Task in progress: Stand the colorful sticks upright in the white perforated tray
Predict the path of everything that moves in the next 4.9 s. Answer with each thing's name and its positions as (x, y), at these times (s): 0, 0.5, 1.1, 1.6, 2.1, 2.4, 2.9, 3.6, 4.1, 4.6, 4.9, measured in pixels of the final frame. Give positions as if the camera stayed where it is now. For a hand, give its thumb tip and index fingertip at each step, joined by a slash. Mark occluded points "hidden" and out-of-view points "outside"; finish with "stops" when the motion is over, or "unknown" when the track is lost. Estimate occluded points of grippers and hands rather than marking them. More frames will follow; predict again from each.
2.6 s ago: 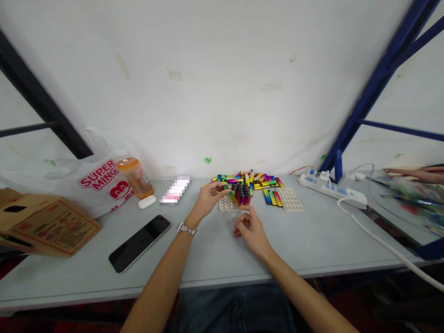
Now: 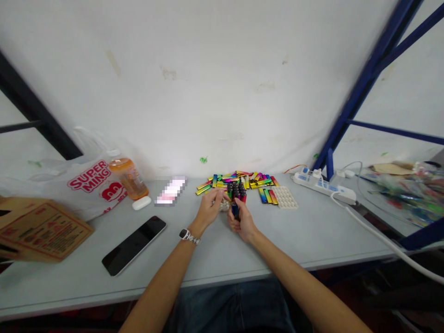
blue-purple iridescent stick: (235, 209) (236, 210) (236, 210) (236, 210) (236, 210) (236, 211) (236, 211) (233, 209) (229, 203) (223, 192) (229, 196)
left hand: (224, 190)/(228, 201) (224, 191)/(228, 203) (222, 190)/(227, 203) (221, 190)/(226, 203) (221, 190)/(227, 203) (221, 190)/(227, 203) (221, 190)/(227, 203) (221, 189)/(226, 202) (232, 204)/(228, 202) (226, 193)/(226, 190) (232, 194)/(232, 192)
right hand: (234, 197)/(234, 218) (236, 200)/(234, 217) (236, 201)/(234, 217) (239, 195)/(234, 218) (235, 201)/(233, 217) (235, 202)/(233, 218) (236, 202)/(234, 217) (236, 197)/(228, 215) (226, 205)/(230, 203) (238, 217)/(238, 210) (235, 220)/(234, 218)

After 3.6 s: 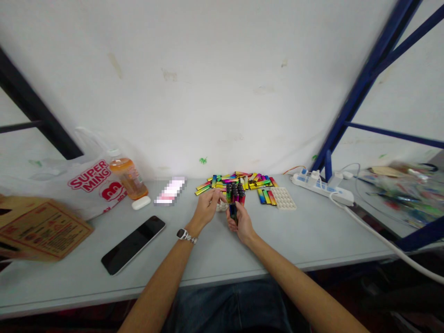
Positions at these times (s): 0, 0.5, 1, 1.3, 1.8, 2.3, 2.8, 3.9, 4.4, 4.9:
blue-purple iridescent stick: (232, 209) (228, 203) (222, 193) (229, 197) (229, 196) (230, 194) (230, 194) (230, 194) hidden hidden
green-gold iridescent stick: (267, 197) (267, 197) (267, 197) (267, 197) (267, 197) (266, 196) (252, 197) (254, 204) (236, 214) (238, 209)
blue-gold iridescent stick: (262, 197) (262, 197) (262, 197) (262, 197) (262, 197) (261, 197) (247, 197) stops
left hand: (220, 190)/(225, 203) (231, 205)/(227, 202) (225, 194)/(226, 191) (231, 195)/(231, 192) (232, 197)/(221, 193) (229, 196)/(224, 191) (227, 199)/(225, 195) (229, 201)/(230, 204) (236, 204)/(234, 206) (222, 196)/(231, 200)
right hand: (235, 197)/(228, 215) (226, 206)/(230, 203) (237, 218)/(238, 211) (234, 220)/(234, 218) (238, 219)/(237, 218) (256, 206)/(262, 192) (244, 208)/(243, 193) (249, 211)/(257, 208) (235, 223)/(237, 226) (235, 200)/(237, 215)

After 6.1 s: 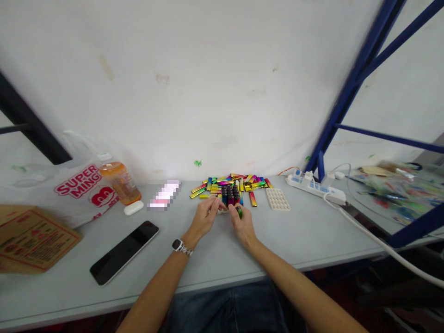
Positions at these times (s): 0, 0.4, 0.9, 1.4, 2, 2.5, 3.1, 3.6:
green-gold iridescent stick: (239, 212) (240, 212) (239, 211) (234, 215) (219, 203) (224, 201) stops
left hand: (221, 199)/(225, 210) (221, 199)/(226, 210) (220, 199)/(225, 210) (232, 211)/(229, 211) (218, 198)/(216, 197) (225, 201)/(223, 199) (226, 204)/(221, 207) (220, 202)/(215, 211)
right hand: (230, 206)/(233, 217) (231, 205)/(233, 218) (232, 206)/(233, 216) (225, 212)/(226, 215) (229, 219)/(230, 214) (229, 221)/(229, 220) (243, 210)/(244, 210) (249, 198)/(253, 197)

